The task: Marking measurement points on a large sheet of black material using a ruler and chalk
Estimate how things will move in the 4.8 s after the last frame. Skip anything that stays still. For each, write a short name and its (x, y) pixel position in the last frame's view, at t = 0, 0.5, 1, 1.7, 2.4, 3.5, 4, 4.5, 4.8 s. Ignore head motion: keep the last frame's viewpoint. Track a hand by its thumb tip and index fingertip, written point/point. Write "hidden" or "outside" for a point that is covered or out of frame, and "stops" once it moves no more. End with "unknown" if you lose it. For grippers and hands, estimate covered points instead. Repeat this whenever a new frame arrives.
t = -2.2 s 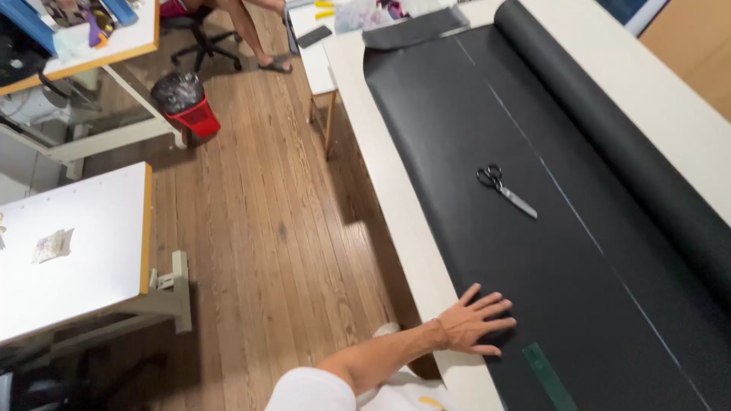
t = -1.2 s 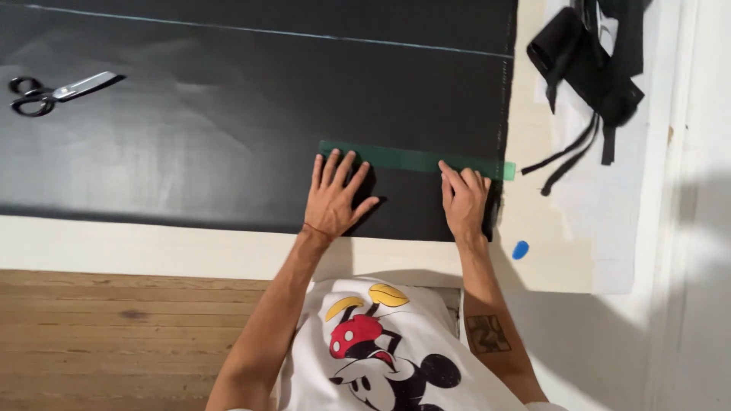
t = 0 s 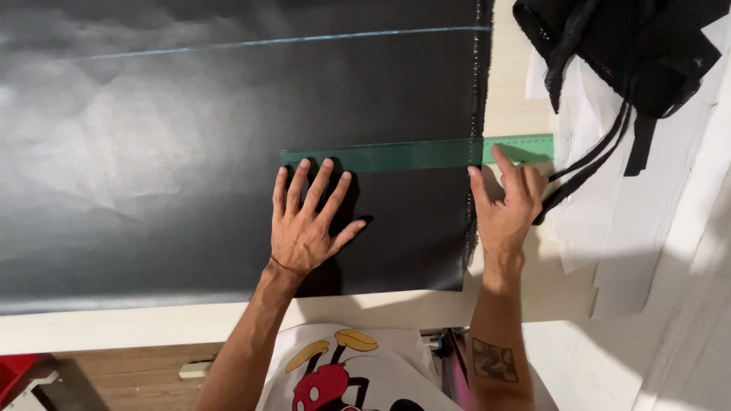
green transparent ruler: (418, 154) (422, 142) (427, 137) (429, 136) (425, 136) (402, 133) stops
blue tailor's chalk: hidden hidden hidden hidden (519, 182) (395, 120) stops
left hand: (366, 220)/(351, 174) (370, 210)/(357, 165) (373, 210)/(360, 164) (371, 209)/(359, 164) (372, 210)/(359, 162) (366, 204)/(356, 155) stops
right hand: (472, 167)/(494, 151) (476, 157)/(498, 137) (482, 155)/(504, 133) (482, 155)/(505, 134) (496, 160)/(514, 141) (396, 125)/(396, 108) (397, 121)/(399, 119) stops

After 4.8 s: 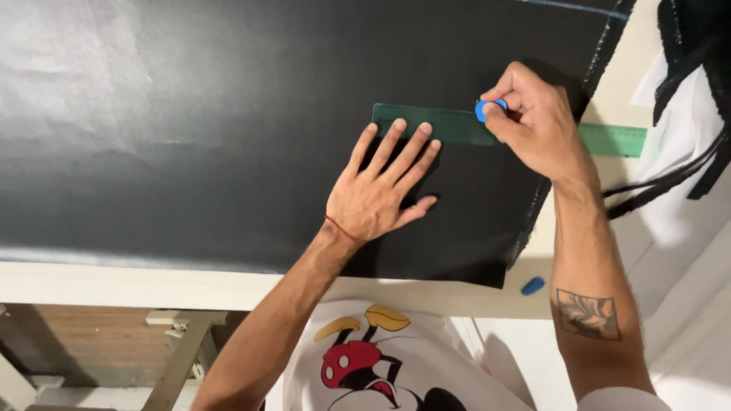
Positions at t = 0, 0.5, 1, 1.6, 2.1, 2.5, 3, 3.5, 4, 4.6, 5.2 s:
green transparent ruler: (508, 130) (506, 131) (505, 134) (496, 131) (499, 129) (498, 135) (391, 134) (360, 128) (340, 124) (352, 119) (358, 117)
blue tailor's chalk: (490, 110) (508, 80) (390, 101) (391, 97) (392, 89) (433, 91) (450, 153) (414, 148) (410, 152) (421, 143) (421, 140)
left hand: (440, 196)/(438, 141) (438, 198)/(436, 141) (436, 200)/(434, 144) (437, 198)/(436, 140) (436, 199)/(436, 143) (436, 201)/(439, 142) (318, 216)/(299, 149) (289, 207)/(266, 140) (280, 190)/(243, 130) (286, 190)/(259, 128) (288, 188)/(262, 126)
right hand: (488, 109)/(492, 109) (511, 73)/(525, 70) (393, 102)/(397, 97) (394, 97)/(395, 94) (393, 83)/(397, 85) (431, 75)/(456, 86) (455, 153)/(461, 147) (416, 147)/(420, 144) (412, 150)/(415, 151) (423, 143)/(428, 143) (425, 142)/(427, 141)

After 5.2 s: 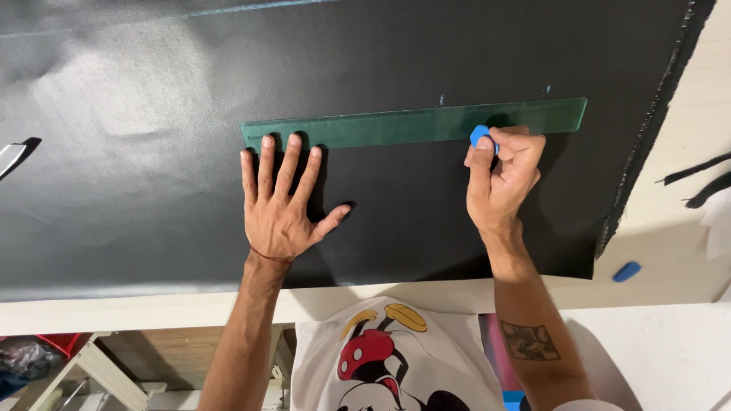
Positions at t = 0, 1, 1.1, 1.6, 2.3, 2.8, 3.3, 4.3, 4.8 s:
green transparent ruler: (413, 126) (405, 126) (398, 128) (376, 132) (375, 130) (372, 129) (374, 128) (354, 136) (355, 137)
blue tailor's chalk: (483, 138) (476, 126) (433, 117) (352, 111) (349, 108) (348, 108) (368, 67) (235, 114) (242, 114)
left hand: (352, 205)/(322, 150) (349, 208)/(320, 150) (346, 206)/(318, 150) (338, 206)/(311, 150) (343, 205)/(313, 147) (341, 205)/(311, 147) stops
right hand: (488, 139)/(490, 137) (479, 127)/(485, 118) (440, 118)/(444, 104) (350, 109)/(347, 99) (348, 102)/(349, 103) (347, 102)/(351, 104) (374, 54)/(382, 55) (235, 108)/(234, 108) (245, 111)/(242, 111)

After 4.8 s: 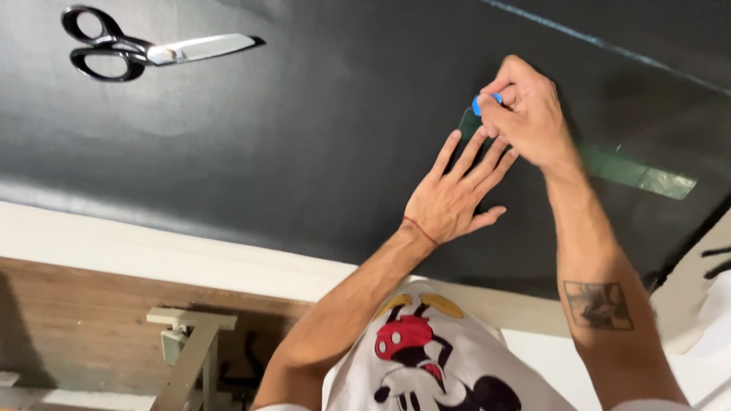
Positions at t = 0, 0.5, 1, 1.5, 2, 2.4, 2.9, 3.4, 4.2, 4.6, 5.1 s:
green transparent ruler: (576, 156) (557, 161) (438, 130) (441, 126) (443, 123) (446, 121) (447, 123) (448, 121) (429, 114) stops
blue tailor's chalk: (485, 104) (570, 111) (501, 174) (498, 168) (500, 166) (502, 165) (503, 165) (453, 112) (403, 87) stops
left hand: (506, 208)/(515, 150) (482, 211)/(494, 152) (366, 195)/(358, 125) (368, 188)/(358, 121) (368, 184)/(358, 118) (367, 184)/(359, 117) (369, 184)/(360, 116) (370, 183)/(360, 113) (364, 182)/(356, 110) stops
right hand: (487, 103)/(494, 102) (583, 98)/(590, 116) (498, 171)/(502, 168) (494, 167)/(498, 161) (495, 169)/(498, 161) (498, 168)/(501, 158) (499, 169)/(503, 156) (456, 105)/(468, 109) (403, 85)/(410, 83) (405, 76)/(414, 76) (405, 83)/(412, 84)

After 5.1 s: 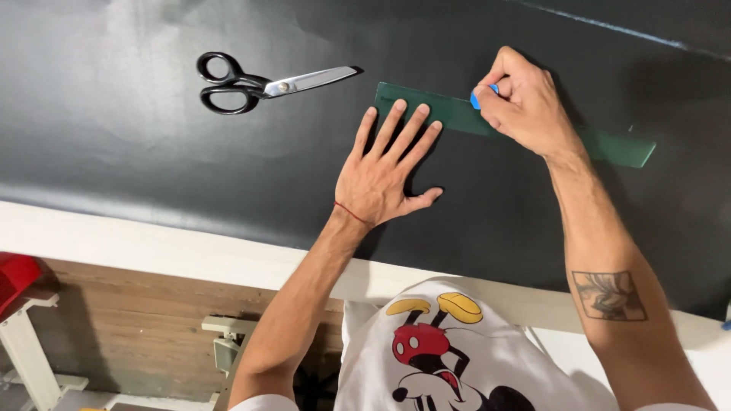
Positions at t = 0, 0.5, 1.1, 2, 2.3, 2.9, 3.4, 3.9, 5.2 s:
green transparent ruler: (514, 124) (516, 130) (504, 126) (506, 126) (496, 128) (510, 137) (440, 155) (330, 115) (352, 104)
blue tailor's chalk: (482, 96) (423, 85) (391, 79) (393, 72) (346, 51) (275, 116) outside (390, 109) (399, 149)
black-handled scissors: (278, 87) (278, 87) (278, 87) (278, 87) (278, 87) (284, 98) outside outside hidden
left hand: (446, 189)/(439, 122) (438, 203)/(436, 125) (427, 206)/(431, 125) (425, 204)/(431, 123) (423, 205)/(421, 143) (412, 188)/(426, 141) (362, 220)/(354, 158) (272, 180)/(251, 118) (275, 171)/(258, 101)
right hand: (484, 94)/(493, 96) (418, 81)/(431, 76) (392, 75)/(396, 75) (397, 76)/(393, 73) (338, 58)/(342, 56) (277, 113)/(293, 110) outside (381, 113)/(392, 88) (388, 145)/(400, 152)

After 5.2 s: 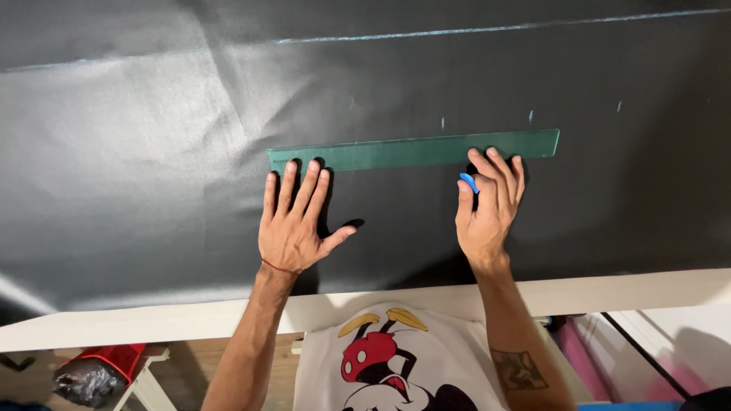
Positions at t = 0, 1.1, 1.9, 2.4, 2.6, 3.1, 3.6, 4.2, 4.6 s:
green transparent ruler: (413, 152) (418, 149) (407, 154) (393, 155) (392, 156) (391, 155) (391, 154) (381, 159) (377, 159)
blue tailor's chalk: (468, 182) (470, 181) (370, 129) (367, 137) (369, 134) (370, 131) (368, 124) (275, 140) (275, 139)
left hand: (358, 227)/(329, 172) (362, 224)/(332, 169) (360, 217)/(328, 167) (353, 209)/(323, 167) (354, 209)/(323, 166) (353, 210)/(324, 166) (353, 208)/(323, 164) (353, 221)/(320, 164) (353, 220)/(322, 164)
right hand: (458, 182)/(468, 182) (461, 182)/(469, 181) (369, 134)/(369, 116) (361, 136)/(369, 137) (361, 133)/(370, 135) (365, 126)/(369, 130) (363, 121)/(367, 119) (270, 141)/(277, 139) (271, 138)/(275, 139)

